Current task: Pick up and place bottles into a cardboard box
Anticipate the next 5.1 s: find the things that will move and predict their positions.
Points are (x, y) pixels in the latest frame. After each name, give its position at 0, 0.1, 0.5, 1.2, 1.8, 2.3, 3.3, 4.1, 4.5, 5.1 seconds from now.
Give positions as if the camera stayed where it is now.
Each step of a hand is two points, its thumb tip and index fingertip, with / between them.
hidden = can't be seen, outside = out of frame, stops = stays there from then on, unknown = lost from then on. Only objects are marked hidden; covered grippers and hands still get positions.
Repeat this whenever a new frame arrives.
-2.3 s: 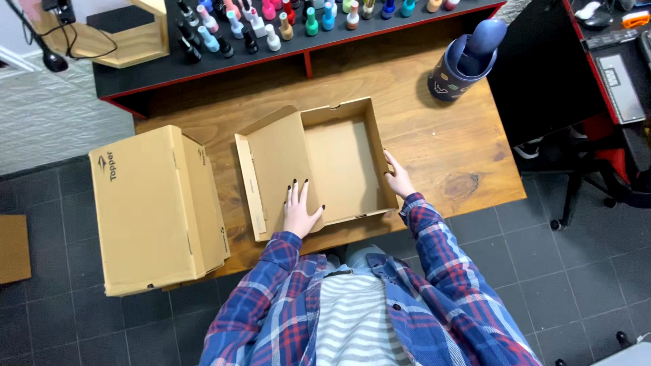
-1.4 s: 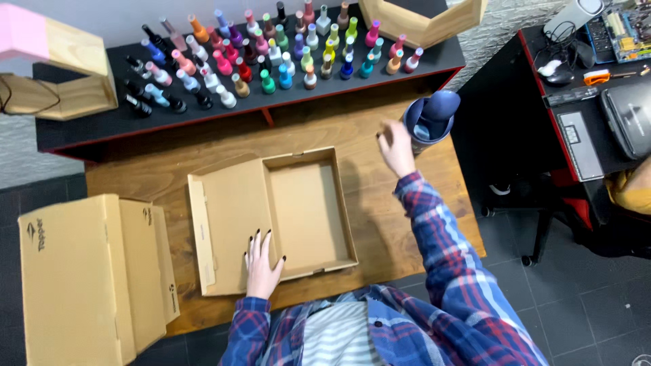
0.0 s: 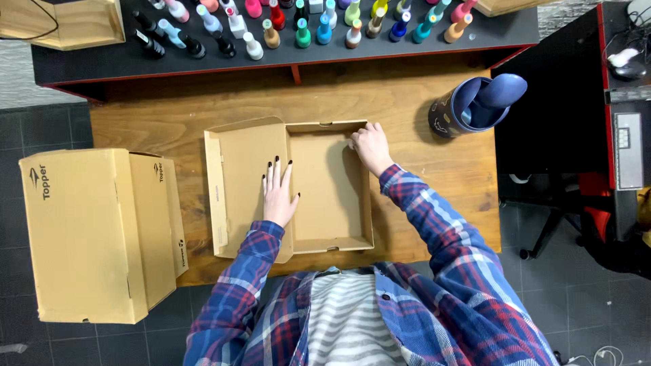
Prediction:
peach nail polish bottle: (457, 29) (457, 29) (457, 29) (452, 32) (343, 145) (344, 134) stops
teal nail polish bottle: (423, 29) (423, 29) (423, 29) (423, 29) (423, 29) (423, 29) (381, 73) (334, 135) stops
dark blue nail polish bottle: (399, 28) (399, 28) (399, 28) (399, 28) (399, 28) (399, 28) (399, 28) (399, 28) (399, 28) (390, 38)
right hand: (353, 146)/(353, 144) (354, 141)/(355, 145) (356, 134)/(362, 127) (462, 25)/(462, 13) (346, 144)/(345, 138) (349, 130)/(346, 124) (390, 75)/(388, 60) (339, 135)/(335, 131) (394, 41)/(395, 22) (400, 35)/(400, 20)

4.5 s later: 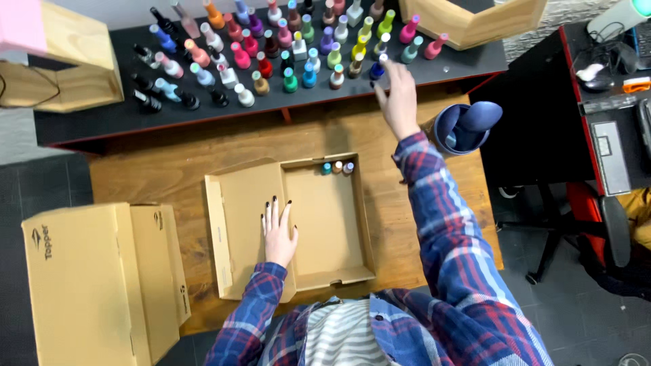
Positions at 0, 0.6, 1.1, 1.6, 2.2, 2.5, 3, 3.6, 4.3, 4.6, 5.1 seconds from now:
dark blue nail polish bottle: (377, 69) (370, 79) (313, 169) stops
brown and white nail polish bottle: (337, 77) (337, 77) (337, 77) (337, 77) (335, 79) (335, 79) (318, 133) (304, 176) stops
olive gold nail polish bottle: (356, 66) (356, 66) (356, 66) (356, 66) (356, 66) (356, 66) (356, 66) (356, 66) (356, 66) (357, 66) (331, 101)
right hand: (373, 86)/(373, 70) (378, 79)/(377, 67) (317, 169)/(314, 160) (322, 176)/(319, 170) (337, 89)/(334, 72) (335, 77)/(329, 58) (318, 136)/(314, 122) (304, 181)/(298, 177) (331, 101)/(328, 94) (359, 58)/(361, 41) (335, 101)/(331, 90)

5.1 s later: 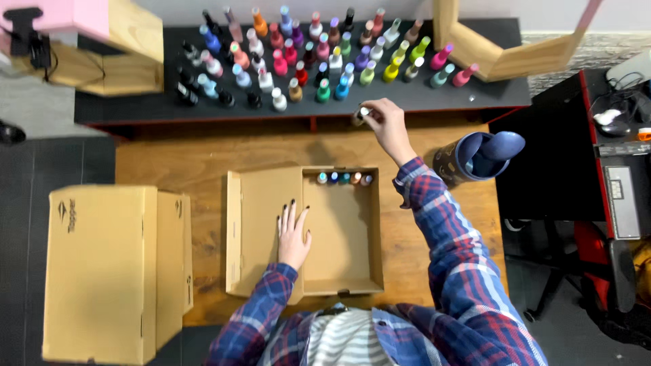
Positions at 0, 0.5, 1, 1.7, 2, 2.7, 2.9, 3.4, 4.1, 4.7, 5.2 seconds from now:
olive gold nail polish bottle: (360, 116) (318, 183) (312, 181) stops
sky blue nail polish bottle: (342, 88) (342, 88) (342, 88) (342, 88) (342, 90) (365, 196) (367, 191) (366, 191) (370, 187) stops
grey-green nail polish bottle: (440, 76) (440, 76) (440, 76) (440, 76) (440, 76) (440, 76) (440, 76) (440, 76) (447, 71) (408, 113) (360, 192)
right hand: (366, 116)/(364, 105) (317, 189)/(310, 183) (312, 184)/(308, 182) (346, 84)/(343, 68) (348, 91)/(346, 80) (367, 197)/(368, 190) (367, 195)/(368, 188) (369, 180)/(373, 178) (449, 72)/(461, 47) (419, 110)/(419, 96) (361, 196)/(357, 188)

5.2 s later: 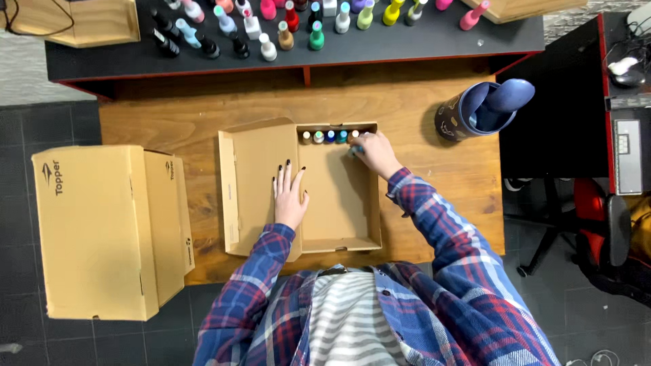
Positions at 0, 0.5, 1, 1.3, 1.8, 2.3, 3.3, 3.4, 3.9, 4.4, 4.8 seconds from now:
coral pink nail polish bottle: (472, 16) (472, 16) (472, 16) (469, 14) (399, 81) (345, 152) (341, 144) stops
dark grey nail polish bottle with white cap: (415, 12) (415, 12) (415, 12) (415, 12) (415, 12) (415, 12) (415, 12) (415, 12) (413, 17) (346, 133) (331, 149)
right hand: (356, 154)/(352, 145) (359, 144)/(357, 136) (475, 15)/outside (482, 2)/outside (412, 73)/(412, 63) (347, 154)/(343, 148) (418, 17)/outside outside (424, 8)/outside (347, 131)/(344, 121) (331, 151)/(327, 144)

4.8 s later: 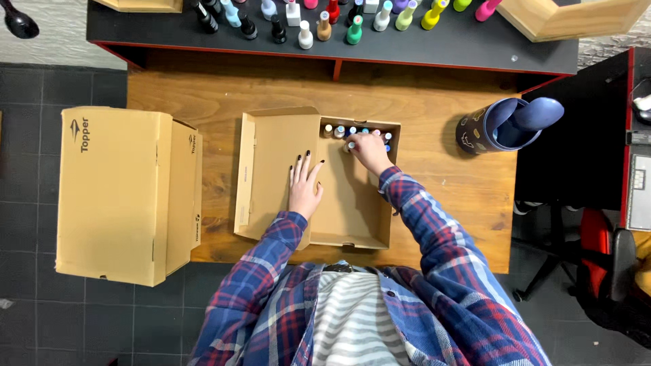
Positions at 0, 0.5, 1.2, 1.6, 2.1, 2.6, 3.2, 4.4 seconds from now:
magenta nail polish bottle: (487, 9) (487, 9) (487, 9) (487, 7) (385, 107) (338, 145) (337, 140) (337, 138)
yellow nail polish bottle: (431, 15) (431, 15) (431, 15) (431, 15) (431, 15) (431, 15) (431, 15) (421, 30)
right hand: (351, 149)/(347, 142) (365, 117)/(368, 109) outside outside (392, 101)/(397, 90) (340, 148)/(338, 139) (339, 143)/(340, 133) (433, 24)/(433, 8)

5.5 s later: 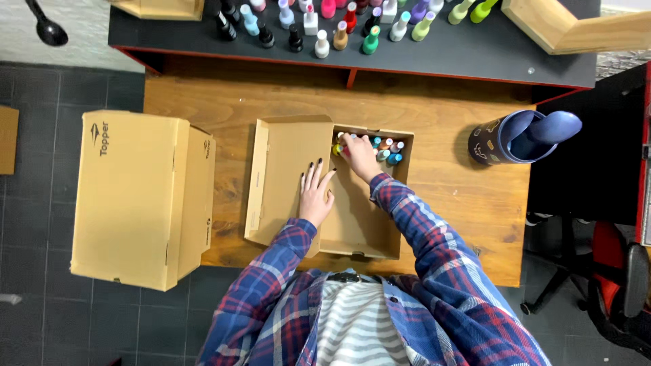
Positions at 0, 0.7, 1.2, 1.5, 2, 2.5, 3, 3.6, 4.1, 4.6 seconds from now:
pale green nail polish bottle: (422, 27) (422, 27) (418, 36) (380, 105) (338, 161) stops
emerald green nail polish bottle: (370, 41) (370, 41) (370, 41) (370, 41) (370, 41) (370, 41) (372, 38) (368, 76) (349, 154) (354, 159)
right hand: (342, 154)/(341, 141) (426, 29)/(443, 7) (424, 30)/(428, 16) (383, 100)/(386, 84) (340, 164)/(336, 156) (341, 160)/(337, 150) (380, 45)/(381, 19) (378, 76)/(375, 60) (354, 158)/(349, 147) (358, 164)/(354, 154)

